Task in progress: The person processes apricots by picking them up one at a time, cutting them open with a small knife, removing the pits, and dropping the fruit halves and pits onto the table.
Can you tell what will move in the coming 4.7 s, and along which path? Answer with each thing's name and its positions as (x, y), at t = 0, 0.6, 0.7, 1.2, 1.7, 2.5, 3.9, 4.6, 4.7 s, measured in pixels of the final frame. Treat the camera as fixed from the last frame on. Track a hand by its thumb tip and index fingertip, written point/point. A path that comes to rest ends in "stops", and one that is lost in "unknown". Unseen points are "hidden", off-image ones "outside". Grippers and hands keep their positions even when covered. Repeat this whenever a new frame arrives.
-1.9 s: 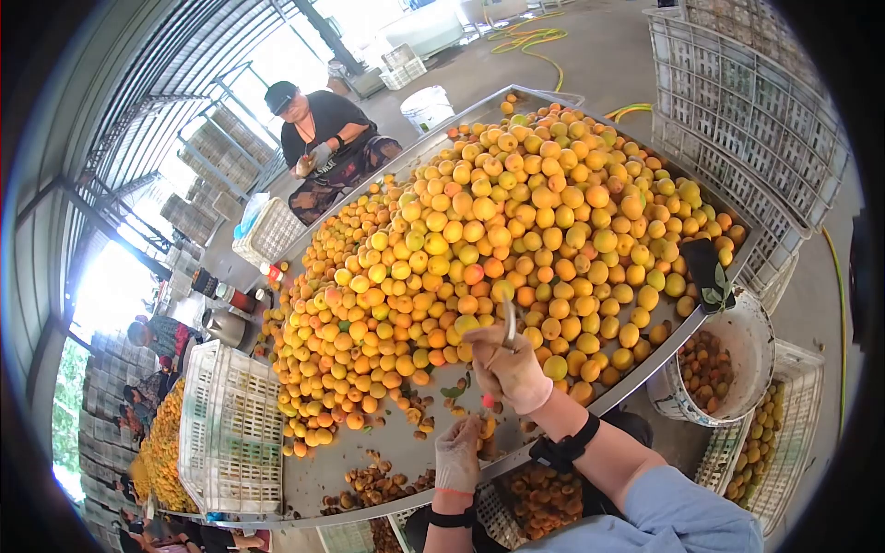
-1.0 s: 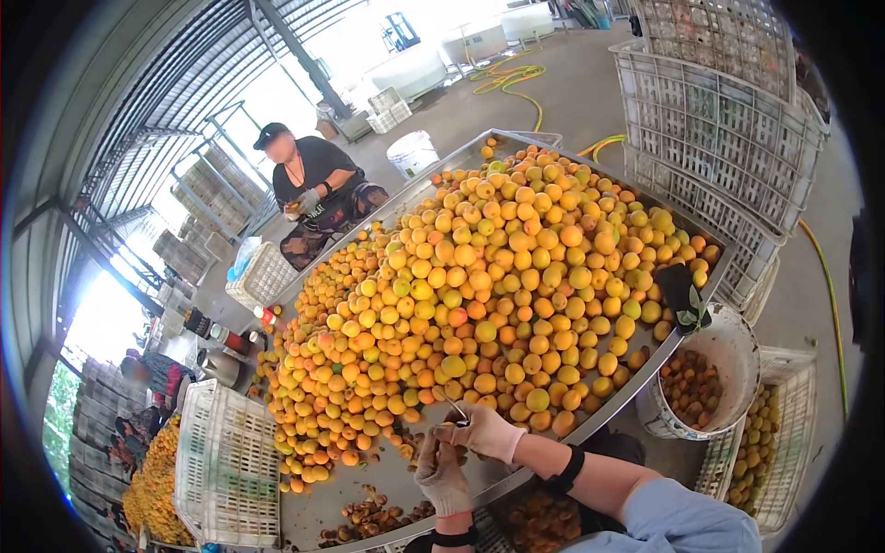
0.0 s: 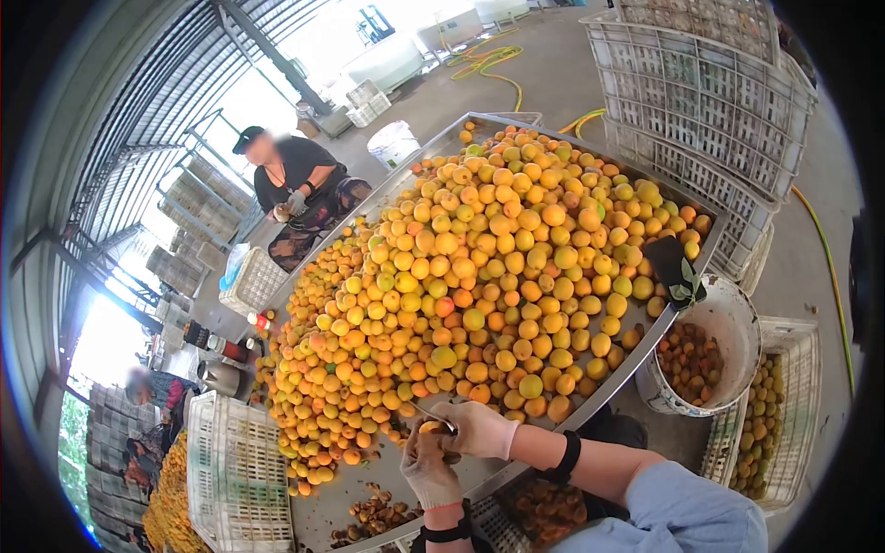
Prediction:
small curved knife with red handle end: (441, 422) (479, 377) (489, 363) (477, 394) (442, 446) (440, 448) (482, 390) (514, 364) (515, 364)
yellow-orange apricot: (430, 429) (472, 473) (515, 495) hidden hidden hidden hidden hidden hidden
orange apricot: hidden hidden hidden hidden (407, 439) (428, 441) (427, 438) (460, 438) (465, 438)
left hand: (418, 430)/(420, 421) (454, 470)/(459, 460) (450, 477)/(444, 463) (398, 430)/(393, 427) (402, 440)/(400, 422) (432, 447)/(422, 427) (421, 442)/(421, 420) (449, 441)/(455, 425) (453, 441)/(460, 424)
right hand: (442, 439)/(433, 421) (461, 385)/(456, 369) (468, 372)/(461, 363) (457, 408)/(449, 404) (443, 461)/(437, 460) (450, 473)/(447, 479) (458, 400)/(453, 401) (488, 355)/(484, 355) (487, 354)/(484, 353)

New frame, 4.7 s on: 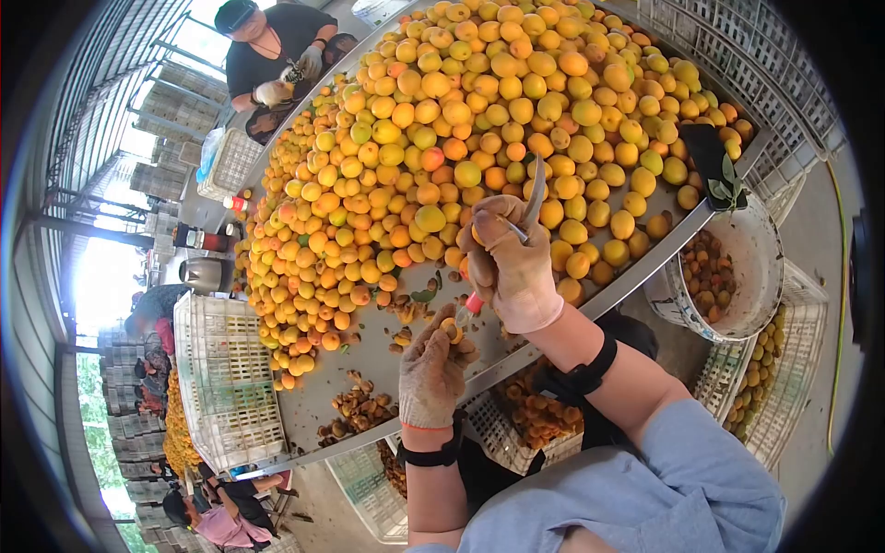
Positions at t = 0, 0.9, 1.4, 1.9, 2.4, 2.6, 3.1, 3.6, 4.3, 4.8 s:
small curved knife with red handle end: (523, 232) (489, 248) (498, 234) (423, 320) (480, 232) (476, 239) (481, 230) (518, 205) (457, 301) (443, 321)
orange apricot: (451, 330) (462, 332) (452, 320) (413, 346) hidden hidden hidden hidden hidden hidden
left hand: (436, 332)/(446, 308) (451, 327)/(461, 316) (436, 314)/(450, 306) (388, 326)/(408, 313) (374, 296)/(373, 299) (389, 295)/(386, 293) (376, 305)/(377, 294) (486, 294)/(469, 284) (425, 321)/(405, 296) (415, 323)/(363, 287)
right hand: (484, 215)/(479, 214) (446, 258)/(441, 252) (476, 214)/(471, 217) (409, 314)/(401, 292) (448, 237)/(442, 232) (442, 245)/(438, 240) (448, 249)/(443, 242) (488, 213)/(476, 205) (445, 327)/(436, 321) (444, 342)/(437, 335)

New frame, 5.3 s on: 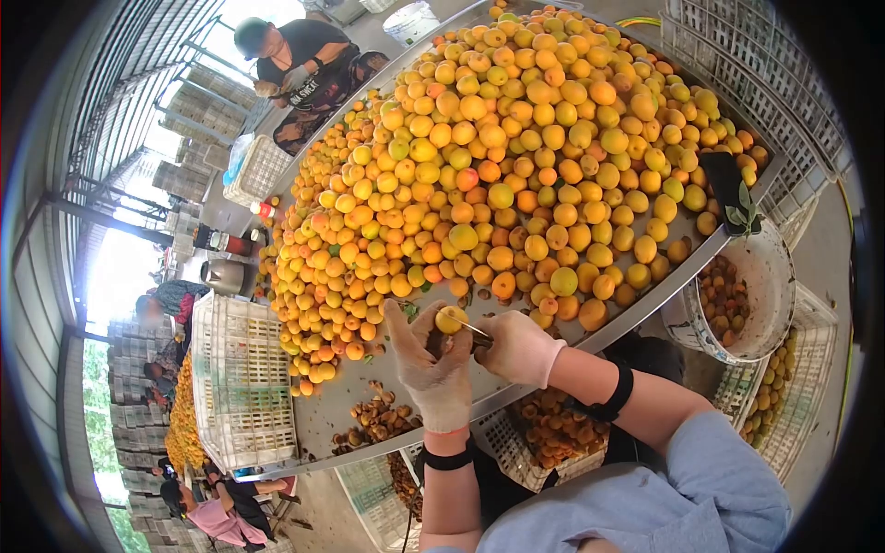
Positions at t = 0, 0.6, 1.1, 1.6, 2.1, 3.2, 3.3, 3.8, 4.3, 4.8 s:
small curved knife with red handle end: (478, 333) (481, 333) (475, 333) (490, 298) (486, 334) (517, 240) (511, 245) (481, 281) (470, 297) (503, 269)
yellow apricot: (451, 319) (455, 322) (447, 319) (467, 321) (424, 324) (486, 353) (481, 353) (442, 330) (431, 330) (461, 349)
left hand: (459, 330)/(392, 302) (470, 330)/(443, 303) (456, 326)/(442, 300) (488, 330)/(473, 305) (405, 328)/(427, 307) (467, 331)/(486, 337) (458, 332)/(481, 338) (435, 333)/(434, 314) (420, 334)/(426, 319) (457, 353)/(465, 339)
right hand: (480, 349)/(477, 342) (477, 349)/(477, 343) (480, 365)/(476, 372) (461, 318)/(461, 311) (484, 330)/(479, 330) (492, 247)/(478, 232) (488, 249)/(477, 234) (455, 296)/(452, 283) (466, 320)/(461, 300) (484, 293)/(475, 290)

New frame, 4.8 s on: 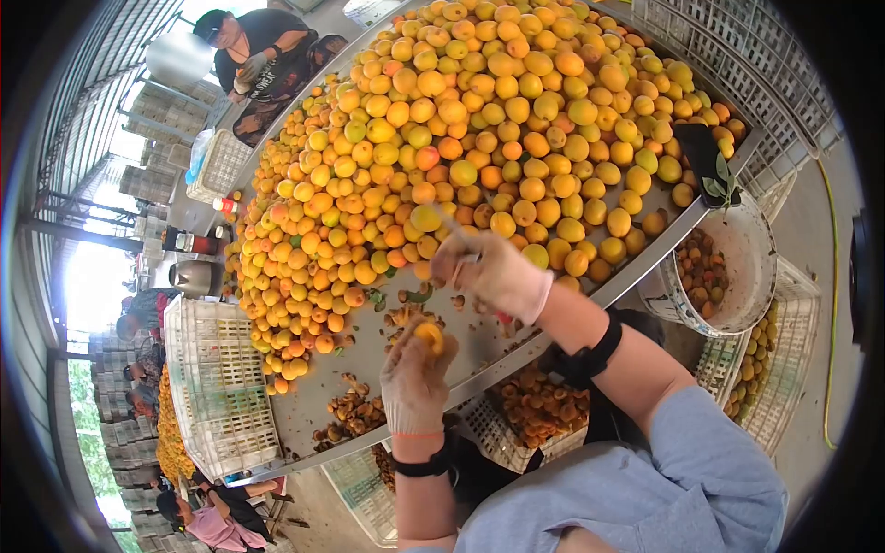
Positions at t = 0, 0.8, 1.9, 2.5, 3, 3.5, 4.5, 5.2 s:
small curved knife with red handle end: (467, 250) (508, 224) (447, 322) (455, 322) (456, 337) (464, 273) (497, 258) (485, 245)
golden yellow apricot: hidden (439, 300) (410, 316) (430, 319) (418, 317) (445, 302) (462, 321) (450, 308)
left hand: (424, 342)/(432, 326) (435, 301)/(443, 288) (394, 319)/(413, 292) (446, 331)/(425, 302) (426, 325)/(411, 298) (442, 310)/(427, 284) (443, 310)/(459, 306) (439, 303)/(443, 288)
right hand: (448, 277)/(438, 274) (485, 245)/(475, 234) (453, 339)/(448, 335) (441, 350)/(445, 349) (465, 374)/(457, 382) (437, 304)/(434, 295) (454, 254)/(437, 238) (458, 236)/(444, 216)

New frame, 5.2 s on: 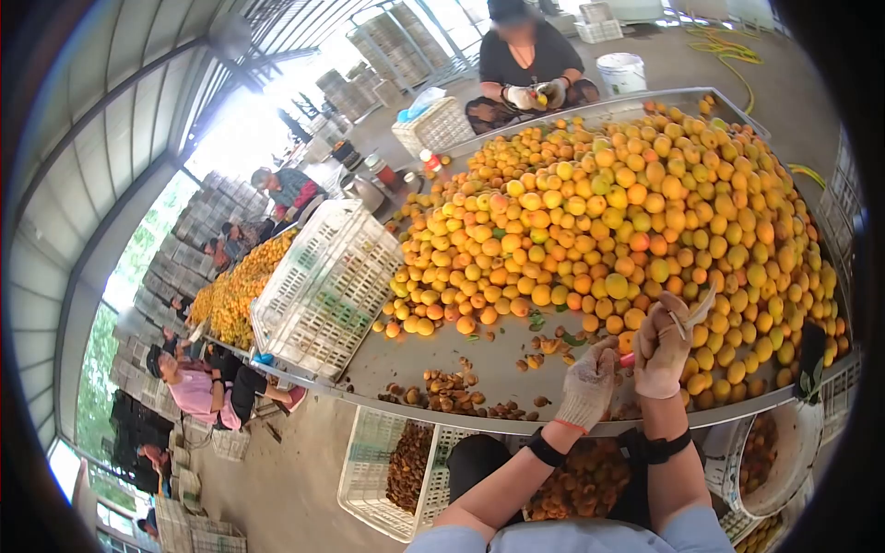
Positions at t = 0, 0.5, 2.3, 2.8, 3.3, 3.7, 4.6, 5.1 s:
small curved knife with red handle end: (678, 328) (686, 322) hidden hidden (644, 353) (629, 366) (612, 368) (634, 352)
orange apricot: hidden hidden hidden hidden (594, 329) (605, 337) (612, 357) (609, 355)
left hand: (606, 351)/(611, 343) (566, 342)/(568, 332) unknown
right hand: (666, 312)/(665, 293) (688, 303)/(686, 284) unknown

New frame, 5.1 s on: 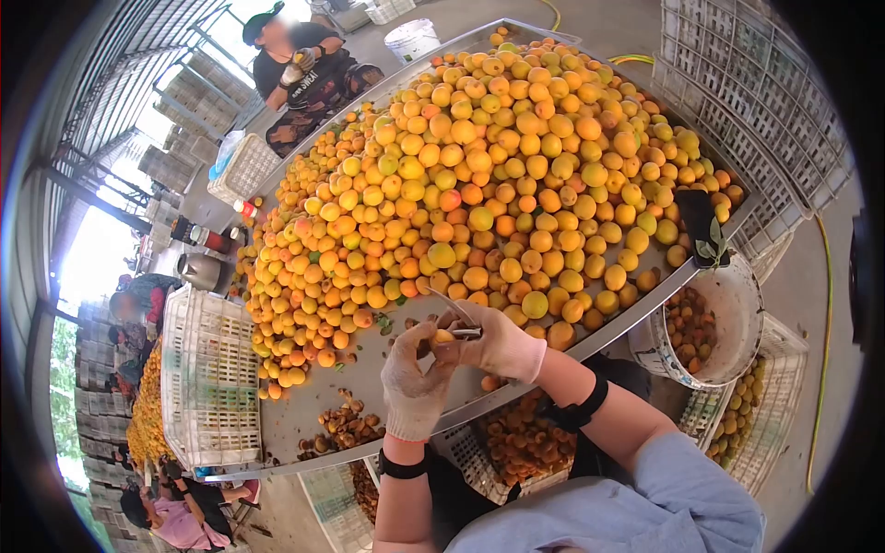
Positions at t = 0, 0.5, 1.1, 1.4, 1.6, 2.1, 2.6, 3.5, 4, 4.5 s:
small curved knife with red handle end: (467, 325) (463, 316) (509, 277) (532, 271) (530, 284) (485, 311) (501, 285) (558, 249) (569, 245) (562, 247)
orange apricot: (442, 340) (441, 344) (426, 347) (457, 348) (460, 346) hidden hidden (400, 353) hidden hidden
left hand: (447, 354)/(428, 325) (429, 341)/(423, 323) (408, 345)/(422, 331) (443, 344)/(453, 334) (453, 345)/(453, 331) (461, 337)/(458, 325) (467, 335)/(468, 321) (377, 336)/(397, 336) (429, 344)/(400, 321) (476, 309)/(466, 289)
right hand: (442, 348)/(441, 331) (439, 334)/(441, 335) (469, 300)/(458, 287) (496, 264)/(492, 247) (489, 277)/(483, 261) (481, 296)/(467, 276) (495, 276)/(484, 259) (541, 241)/(532, 225) (548, 238)/(538, 222) (535, 250)/(524, 236)

